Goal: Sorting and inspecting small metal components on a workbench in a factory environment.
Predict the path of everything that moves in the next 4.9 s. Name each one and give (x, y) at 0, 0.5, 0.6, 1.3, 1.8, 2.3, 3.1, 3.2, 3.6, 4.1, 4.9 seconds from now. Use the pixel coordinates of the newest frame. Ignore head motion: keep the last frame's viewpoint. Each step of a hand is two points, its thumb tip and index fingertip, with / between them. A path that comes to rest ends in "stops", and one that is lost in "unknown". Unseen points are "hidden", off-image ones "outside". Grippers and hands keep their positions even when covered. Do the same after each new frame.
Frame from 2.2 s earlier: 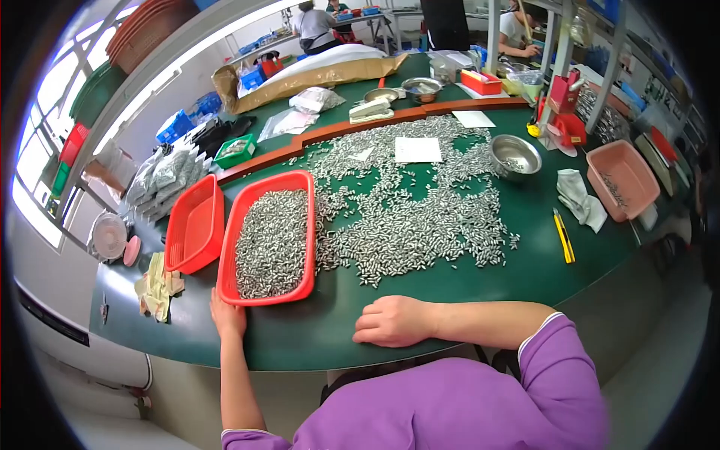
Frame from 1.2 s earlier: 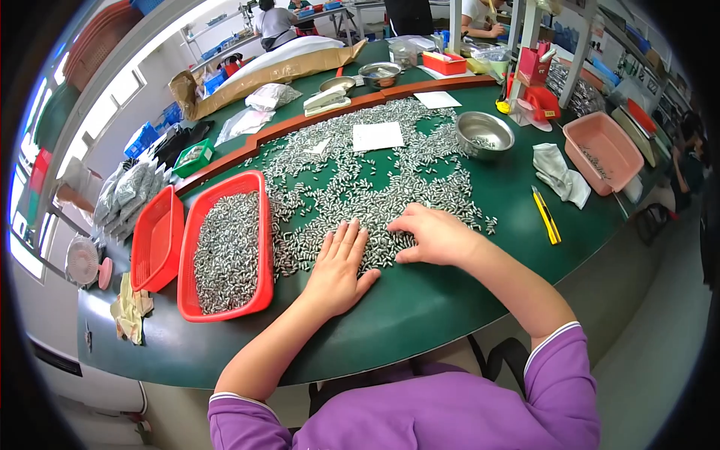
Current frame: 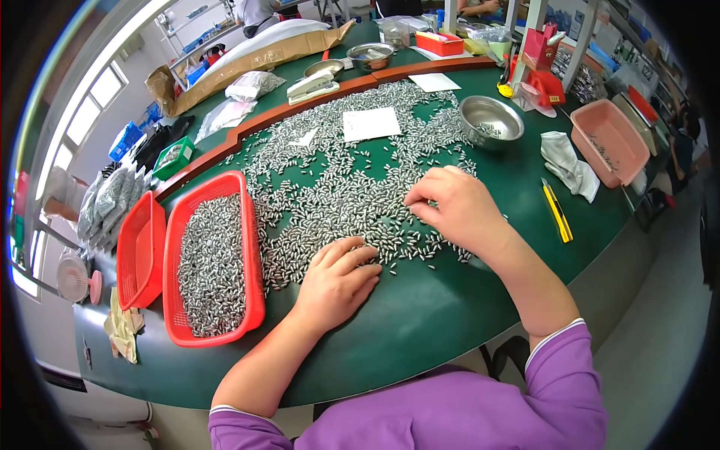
left hand: (372, 279)/(377, 269) (384, 301)/(394, 285) (382, 293)/(388, 273) (363, 283)/(384, 269) (356, 270)/(374, 262) (342, 257)/(356, 249) (343, 259)/(357, 252) stops
right hand: (414, 207)/(414, 205) (429, 259)/(430, 255) (425, 262)/(424, 257) (422, 265)/(417, 262) (422, 272)/(413, 264) (412, 286)/(402, 279) (427, 271)/(417, 263) (427, 272)/(416, 264) (408, 298)/(392, 289) (449, 322)/(434, 314) (437, 326)/(423, 308)

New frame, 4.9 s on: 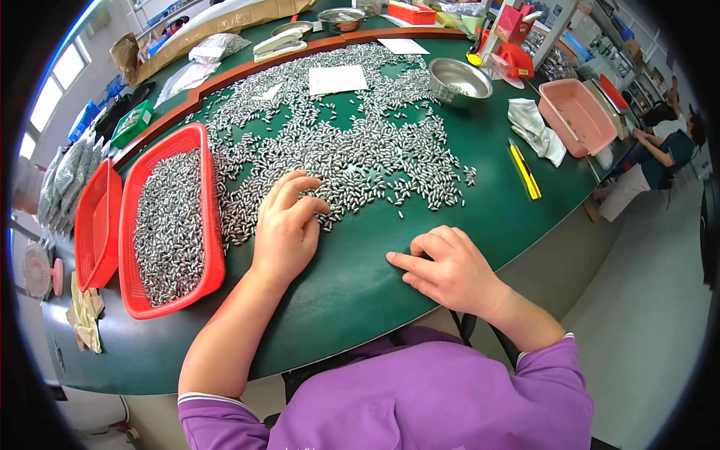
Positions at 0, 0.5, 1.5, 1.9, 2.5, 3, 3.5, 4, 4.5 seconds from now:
right hand: (409, 279)/(394, 259) (506, 227)/(509, 218) (426, 199)/(431, 182) (360, 193)/(362, 186) (355, 215)/(357, 207) (342, 213)/(342, 205) (346, 210)/(341, 200) (346, 204)/(343, 196) (346, 198)/(349, 190)

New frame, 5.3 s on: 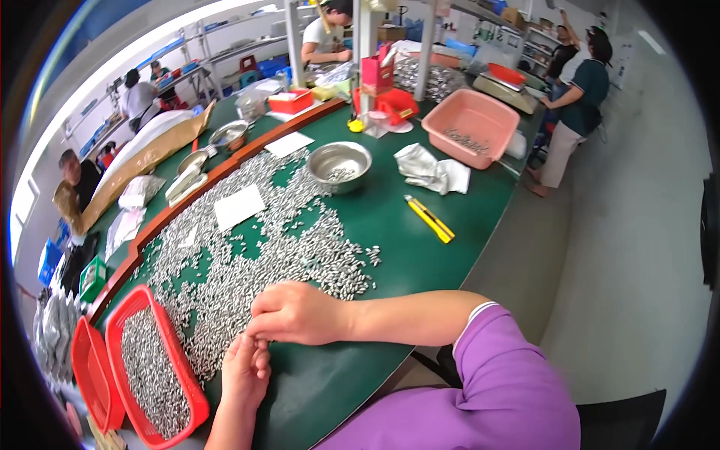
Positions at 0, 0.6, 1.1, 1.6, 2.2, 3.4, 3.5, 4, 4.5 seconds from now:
left hand: (242, 332)/(254, 338) (237, 330)/(248, 335) (240, 334)/(245, 337) (256, 340)/(252, 339) (237, 333)/(237, 334) (236, 334)/(237, 332) unknown

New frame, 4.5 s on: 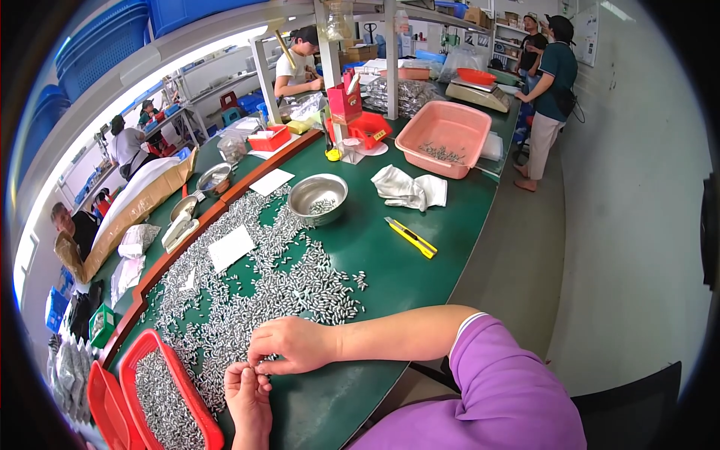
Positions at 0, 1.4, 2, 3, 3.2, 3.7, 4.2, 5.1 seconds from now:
yellow utility knife: (412, 237) (415, 236) (376, 397) (362, 407) (361, 406) (361, 408) (360, 406) (379, 304)
small silver metal component: (252, 367) (306, 387) (315, 396) (321, 400) (322, 400) (322, 399) (323, 399) (277, 376)
right hand: (263, 371)/(258, 360) (422, 245)/(426, 239) (395, 406)/(359, 383) (381, 416)/(343, 399) (382, 416)/(343, 399) (384, 417)/(344, 399) (383, 416)/(343, 397) (343, 286)/(330, 274)

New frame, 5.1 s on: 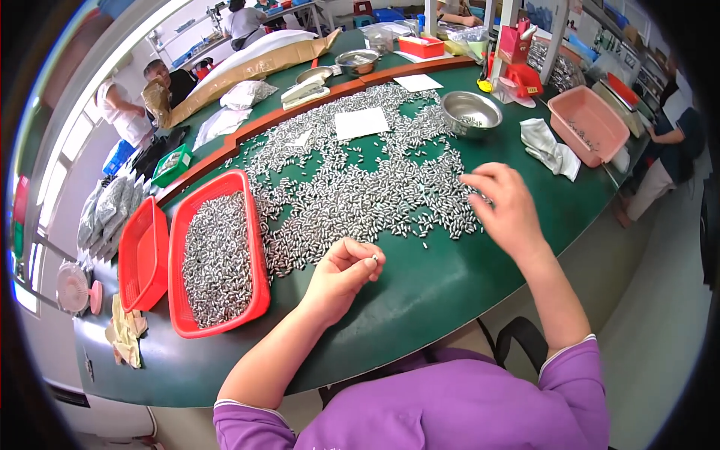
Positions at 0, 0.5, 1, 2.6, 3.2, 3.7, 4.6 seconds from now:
yellow utility knife: (498, 237) (520, 195) stops
small silver metal component: (375, 259) (372, 240) hidden hidden hidden (369, 248) (369, 241)
left hand: (371, 262)/(365, 258) (362, 251)/(357, 248) (345, 253)/(337, 251) (343, 251)/(336, 251) (344, 252)/(337, 252) (360, 249)/(356, 243) (358, 246)/(354, 239)
right hand: (477, 200)/(471, 182) (378, 244)/(373, 232) (365, 258)/(364, 248) (364, 260)/(365, 247) (362, 261)/(363, 247) (374, 248)/(369, 244) (375, 241)/(370, 237)

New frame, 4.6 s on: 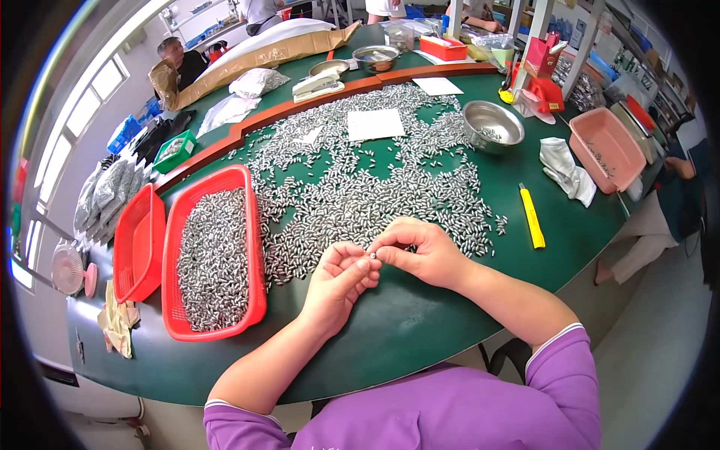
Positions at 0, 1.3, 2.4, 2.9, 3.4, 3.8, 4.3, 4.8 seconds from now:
small silver metal component: (372, 255) (379, 264) (356, 253) (366, 259) (368, 263) (377, 249) hidden hidden
left hand: (360, 260)/(357, 251) (375, 265)/(377, 267) (348, 249)/(365, 254) (360, 258)/(371, 254) (363, 264)/(368, 259) (365, 259)/(373, 257) (385, 281)/(382, 275) (393, 309)/(386, 301)
right hand: (379, 256)/(374, 251) (384, 265)/(383, 256) (389, 252)/(387, 244) (386, 259)/(389, 252) (393, 239)/(385, 229) (385, 252)/(380, 244) (427, 199)/(423, 176) (524, 221)/(530, 196)

